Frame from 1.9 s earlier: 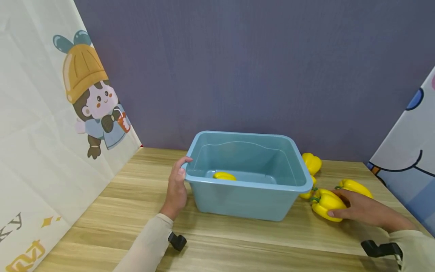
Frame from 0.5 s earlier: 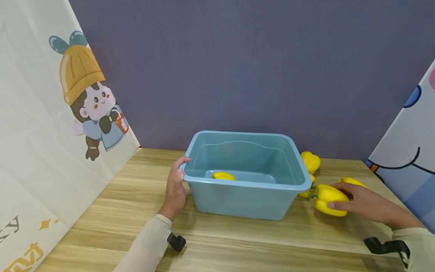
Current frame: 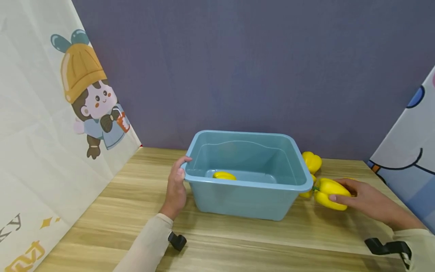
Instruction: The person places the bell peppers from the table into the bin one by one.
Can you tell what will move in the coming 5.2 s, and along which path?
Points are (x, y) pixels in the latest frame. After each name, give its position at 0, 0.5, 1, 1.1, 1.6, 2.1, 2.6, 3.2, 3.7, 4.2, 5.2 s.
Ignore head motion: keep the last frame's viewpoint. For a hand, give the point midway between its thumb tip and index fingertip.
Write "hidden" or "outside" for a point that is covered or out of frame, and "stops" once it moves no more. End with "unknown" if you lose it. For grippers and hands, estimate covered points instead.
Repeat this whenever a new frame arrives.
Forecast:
yellow bell pepper: (332, 194) (331, 190) (333, 186) (333, 186) (334, 182) (334, 177) (336, 173) (339, 168) (338, 161) (332, 154) (312, 143)
right hand: (337, 190) (338, 186) (340, 182) (341, 182) (340, 177) (343, 174) (345, 168) (348, 164) (348, 159) (340, 152) (319, 139)

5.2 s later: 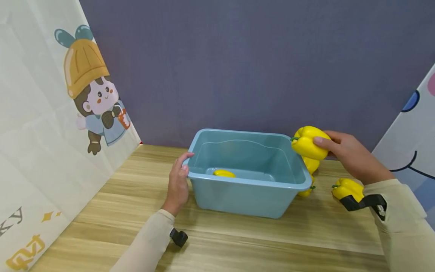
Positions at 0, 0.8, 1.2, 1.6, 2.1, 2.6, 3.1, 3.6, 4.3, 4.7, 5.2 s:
yellow bell pepper: (311, 143) (293, 141) (282, 141) (279, 141) (270, 138) (259, 140) (254, 145) (251, 146) (249, 144) (253, 171) (253, 171)
right hand: (318, 139) (298, 137) (287, 138) (282, 137) (271, 136) (258, 138) (253, 142) (250, 143) (246, 140) (247, 131) (256, 129)

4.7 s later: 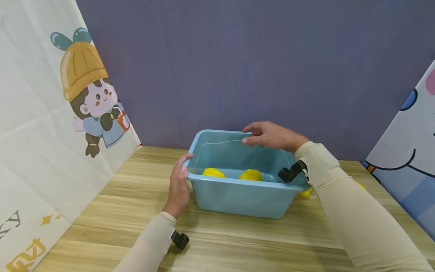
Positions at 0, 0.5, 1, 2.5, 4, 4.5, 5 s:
left hand: (189, 162) (191, 161) (182, 168) stops
right hand: (245, 137) (254, 136) (261, 141) (280, 144) (306, 148) (308, 155) (315, 161)

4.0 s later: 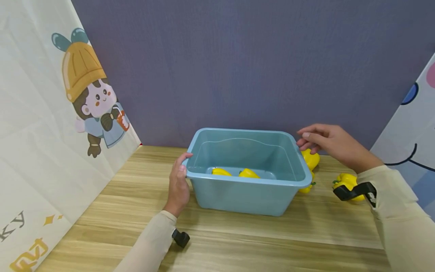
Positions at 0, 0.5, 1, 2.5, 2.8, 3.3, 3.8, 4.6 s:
right hand: (304, 135) (307, 141) (313, 147) (321, 171) (322, 174) (324, 175) (329, 175) (344, 173)

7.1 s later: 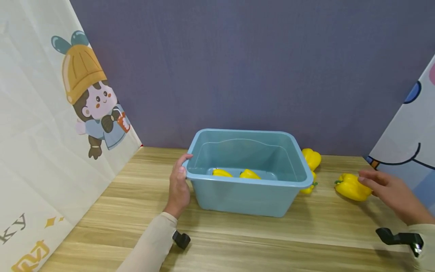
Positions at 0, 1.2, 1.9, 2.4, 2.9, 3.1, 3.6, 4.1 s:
yellow bell pepper: (353, 187) (353, 187) (353, 189) (352, 188) (352, 186) (351, 186) (348, 184) (346, 180)
right hand: (366, 175) (364, 180) (362, 181) (362, 182) (362, 179) (361, 179) (358, 177) (353, 174)

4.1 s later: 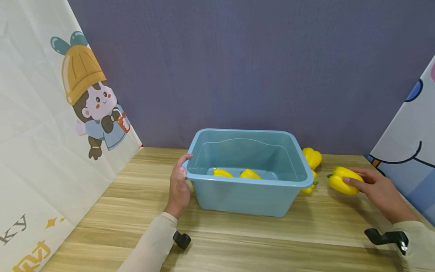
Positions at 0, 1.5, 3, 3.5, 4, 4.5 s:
yellow bell pepper: (346, 181) (340, 172) (338, 166) (337, 163) (335, 160) (329, 154)
right hand: (354, 174) (348, 167) (346, 160) (347, 158) (347, 156) (341, 148)

